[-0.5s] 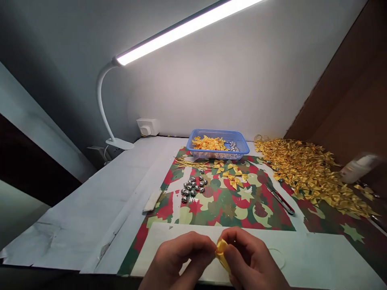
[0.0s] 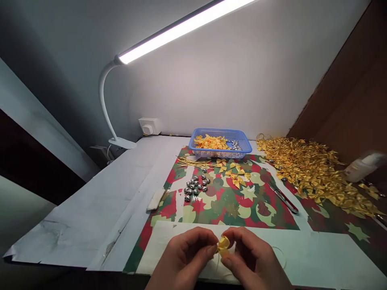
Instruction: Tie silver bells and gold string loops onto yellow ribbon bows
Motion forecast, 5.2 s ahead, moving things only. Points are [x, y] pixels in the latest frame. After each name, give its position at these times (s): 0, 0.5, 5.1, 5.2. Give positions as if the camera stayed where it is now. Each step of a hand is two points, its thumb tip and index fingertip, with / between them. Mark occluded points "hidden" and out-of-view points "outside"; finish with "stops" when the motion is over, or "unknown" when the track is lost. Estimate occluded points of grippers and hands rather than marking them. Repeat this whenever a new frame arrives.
gold string with needle: [282, 255] [233, 273] hidden [282, 234]
left hand: [220, 242]/[222, 249] [213, 236]/[222, 243] [209, 234]/[209, 238] [209, 235]/[210, 241]
right hand: [225, 257]/[221, 246] [242, 225]/[231, 224] unknown

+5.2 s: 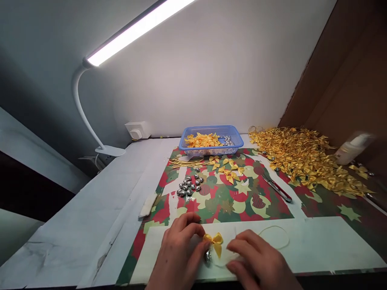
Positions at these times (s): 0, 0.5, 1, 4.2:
yellow ribbon bow: [215, 242] [206, 233] [204, 238] [218, 249]
gold string with needle: [275, 228] [272, 232] [263, 233] [226, 267]
left hand: [204, 238]/[206, 243] [205, 235]/[207, 233] [205, 238]/[206, 240] unknown
right hand: [237, 253]/[233, 254] [229, 243]/[232, 260] [224, 243]/[215, 250] [224, 234]/[221, 246]

